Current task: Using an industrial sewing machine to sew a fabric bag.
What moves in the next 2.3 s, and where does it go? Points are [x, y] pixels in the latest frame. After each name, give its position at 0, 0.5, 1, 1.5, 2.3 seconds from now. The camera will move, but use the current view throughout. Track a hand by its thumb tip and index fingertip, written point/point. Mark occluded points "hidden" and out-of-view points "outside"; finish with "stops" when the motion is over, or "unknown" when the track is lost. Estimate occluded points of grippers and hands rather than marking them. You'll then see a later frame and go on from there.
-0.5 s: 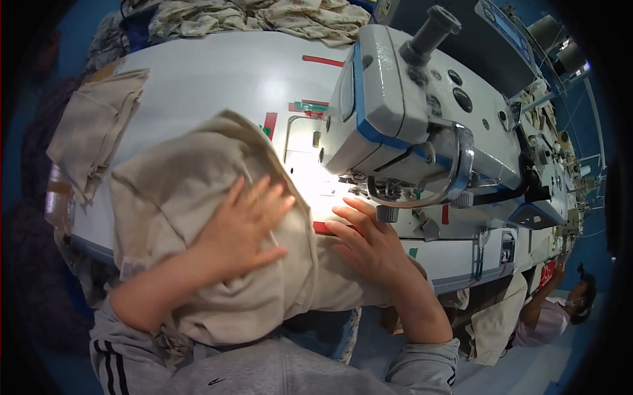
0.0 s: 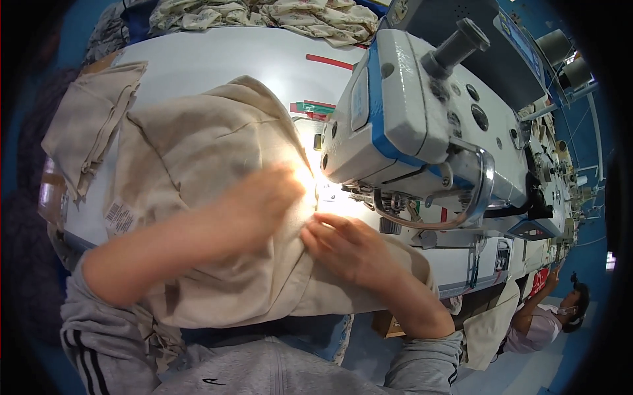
left hand: [293, 211]/[317, 193] [283, 253]/[315, 217] [287, 263]/[312, 225] [290, 250]/[315, 215] [305, 224]/[320, 192]
right hand: [322, 253]/[301, 235] [328, 279]/[322, 251] [328, 268]/[312, 251] [331, 240]/[318, 219] [336, 226]/[320, 206]

